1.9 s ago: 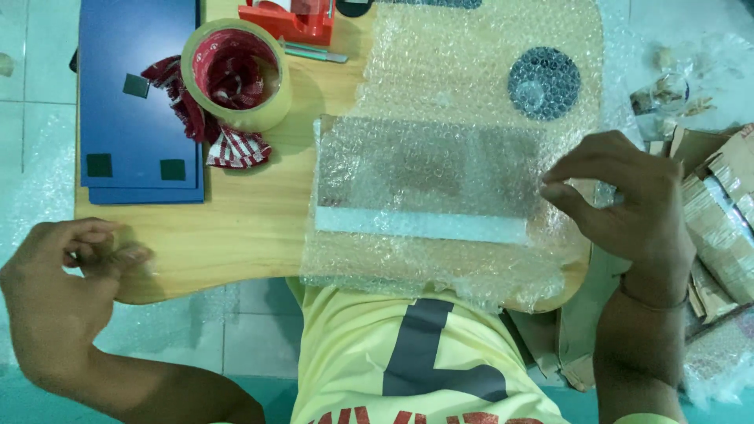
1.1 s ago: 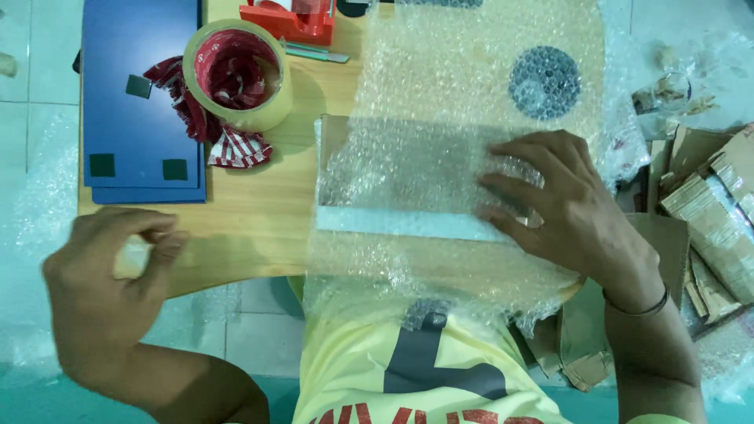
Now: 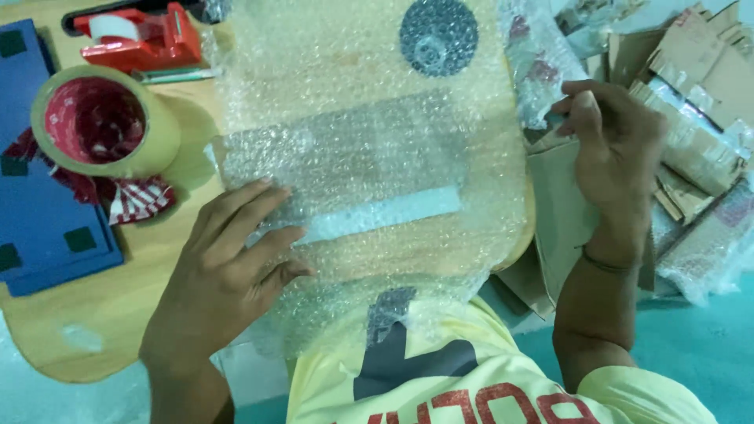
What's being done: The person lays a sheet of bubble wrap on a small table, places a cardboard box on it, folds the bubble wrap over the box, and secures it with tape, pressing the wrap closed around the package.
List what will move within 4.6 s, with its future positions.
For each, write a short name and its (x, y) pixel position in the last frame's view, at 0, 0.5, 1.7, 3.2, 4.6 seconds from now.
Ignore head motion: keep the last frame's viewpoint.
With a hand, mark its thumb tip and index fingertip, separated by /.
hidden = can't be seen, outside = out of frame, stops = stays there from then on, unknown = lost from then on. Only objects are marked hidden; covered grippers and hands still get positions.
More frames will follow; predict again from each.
clear bubble wrap sheet: (371, 153) (365, 111) (360, 128) (344, 137) (351, 141)
left hand: (311, 268)/(299, 234) (393, 221)/(392, 196) (498, 120)/(475, 151) (479, 124)/(483, 131) (488, 130)/(491, 132)
right hand: (569, 101)/(561, 92) (532, 115)/(526, 123) (519, 120)/(512, 132) (503, 133)/(507, 138) (507, 129)/(502, 132)

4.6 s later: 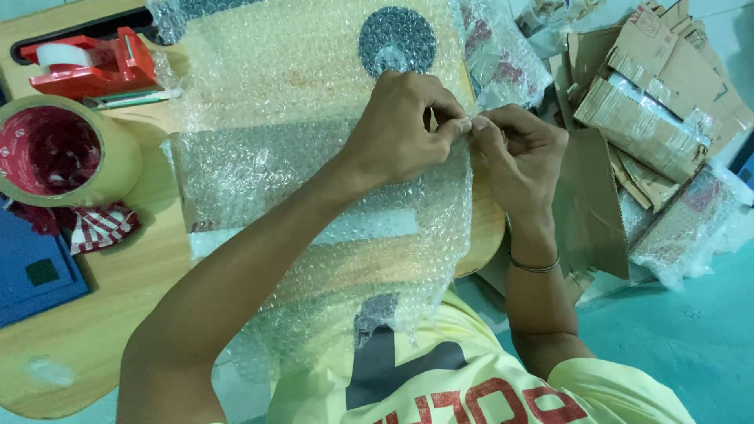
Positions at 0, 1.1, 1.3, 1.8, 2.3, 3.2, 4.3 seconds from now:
flat cardboard box: (295, 188) (295, 188) (295, 188) (295, 188) (295, 188) (295, 188) (308, 143)
small scrap of clear tape: (470, 122) (517, 134) (521, 165) outside (49, 373) hidden hidden
left hand: (460, 126)/(463, 128) (503, 120)/(498, 93) (502, 172)/(509, 151) outside (33, 372)/(19, 369) (159, 396)/(151, 344) (272, 250)/(259, 206)
right hand: (479, 124)/(475, 128) (528, 148)/(531, 147) (502, 169)/(511, 170) (465, 186)/(477, 160) (485, 165)/(488, 149) (500, 58)/(499, 60) unknown

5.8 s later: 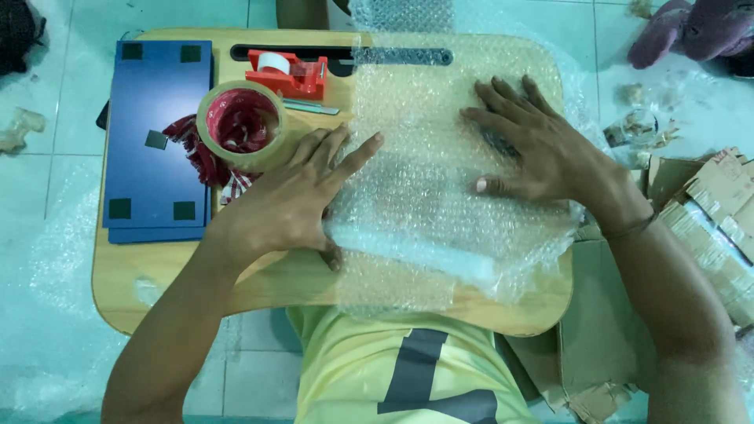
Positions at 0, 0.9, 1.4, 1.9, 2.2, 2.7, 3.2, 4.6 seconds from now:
clear bubble wrap sheet: (442, 165) (446, 152) (455, 140) (461, 51) (408, 83) (437, 97) (437, 98) (435, 163)
flat cardboard box: (418, 212) (355, 282) (371, 220) (391, 145) (507, 137) (472, 151) (475, 151) (463, 153)
left hand: (331, 270)/(378, 137) (268, 342)/(334, 235) unknown
right hand: (480, 195)/(466, 111) (512, 213)/(505, 163) (497, 235)/(486, 158) (510, 252)/(502, 217) (488, 251)/(486, 236) (496, 253)/(489, 241) (494, 285)/(473, 249) (486, 251)/(479, 236)

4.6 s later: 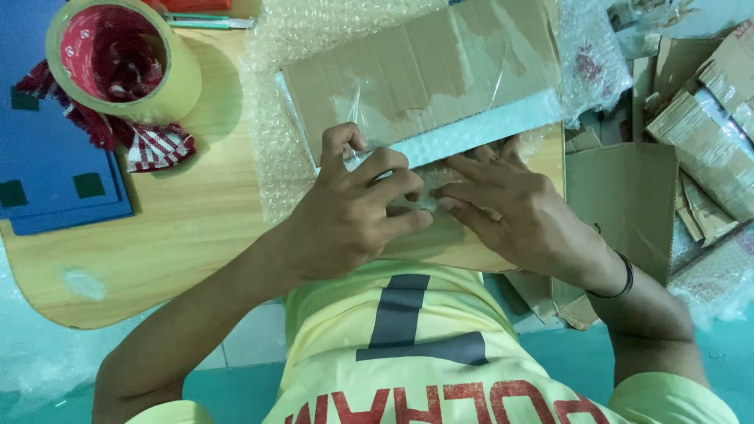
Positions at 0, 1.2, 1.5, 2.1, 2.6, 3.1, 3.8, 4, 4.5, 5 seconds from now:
clear bubble wrap sheet: (389, 106) (397, 109) (398, 110) (410, 102) (408, 105) (410, 122) (410, 122) (417, 122) (408, 118) (406, 114)
flat cardboard box: (422, 85) (422, 85) (422, 85) (422, 85) (422, 85) (422, 85) (426, 96) (435, 90) (421, 89) (410, 98)
small scrap of clear tape: hidden hidden (448, 201) (118, 248) (73, 273) (75, 275) (81, 282) (81, 282) hidden hidden
left hand: (413, 207)/(423, 213) (432, 183)/(431, 188) (434, 192)/(429, 200) (154, 243)/(106, 228) (102, 280)/(71, 272) (76, 277)/(25, 280) (359, 195)/(349, 91) (370, 189)/(363, 60) (332, 183)/(347, 53) (309, 187)/(331, 75)
right hand: (457, 214)/(447, 197) (465, 212)/(449, 167) (461, 211)/(449, 164) (444, 225)/(445, 196) (459, 207)/(454, 191) (493, 165)/(475, 157) (505, 246)/(510, 205) (516, 234)/(513, 213) (535, 272)/(542, 249) (498, 220)/(505, 194)

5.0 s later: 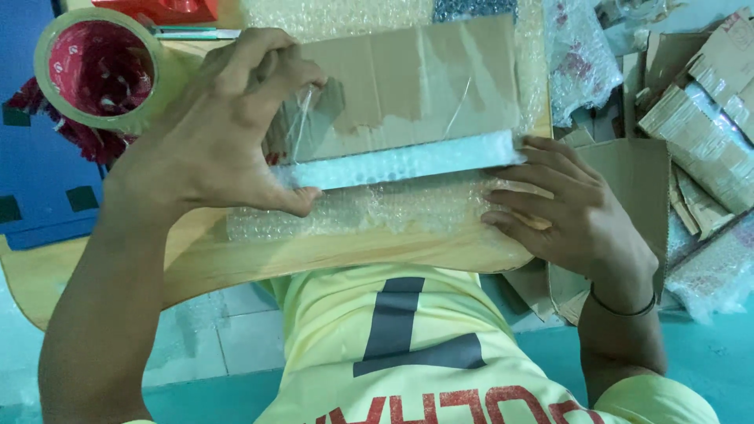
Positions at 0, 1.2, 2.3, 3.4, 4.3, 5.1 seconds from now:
clear bubble wrap sheet: (395, 118) (376, 79) (377, 49) (359, 47) (368, 38) (383, 44)
flat cardboard box: (398, 102) (393, 124) (394, 119) (382, 121) (396, 122) (398, 116)
left hand: (300, 193)/(318, 81) (303, 205)/(333, 79) (313, 188)/(299, 178) (281, 170)/(280, 149) (285, 163)/(290, 136) (303, 167)/(292, 126)
right hand: (489, 221)/(495, 195) (445, 247)/(445, 184) (446, 178)/(450, 169) (375, 233)/(360, 175) (376, 216)/(341, 146) (476, 174)/(501, 163)

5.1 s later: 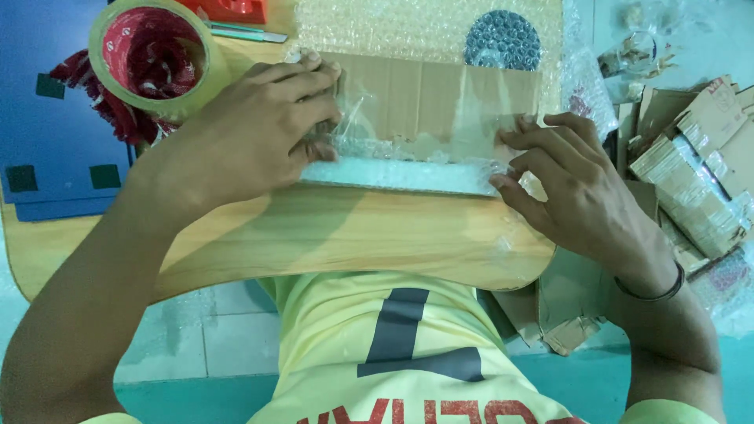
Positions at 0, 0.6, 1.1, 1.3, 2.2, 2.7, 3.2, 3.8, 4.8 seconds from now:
clear bubble wrap sheet: (424, 53) (423, 47) (423, 47) (425, 47) (417, 50) (418, 39) (417, 40) (424, 37) (391, 52)
flat cardboard box: (424, 124) (419, 121) (421, 123) (418, 118) (419, 127) (409, 131) (406, 128) (416, 128) (387, 131)
red tape dispenser: (230, 9) (230, 9) (230, 9) (230, 9) (230, 9) (230, 9) (238, 7) (327, 177) (314, 179)
left hand: (335, 155)/(329, 117) (328, 140)/(321, 134) (309, 150)/(311, 138) (315, 154)/(313, 142) (315, 147)/(313, 143) (305, 138)/(309, 118) (262, 19)/outside (309, 196)/(340, 144) (298, 202)/(325, 164)
right hand: (495, 183)/(519, 175) (497, 181)/(519, 191) (505, 189)/(509, 176) (501, 197)/(508, 179) (435, 199)/(460, 132) (368, 204)/(354, 137) (366, 206)/(352, 142) (382, 209)/(353, 141) (349, 199)/(360, 195)

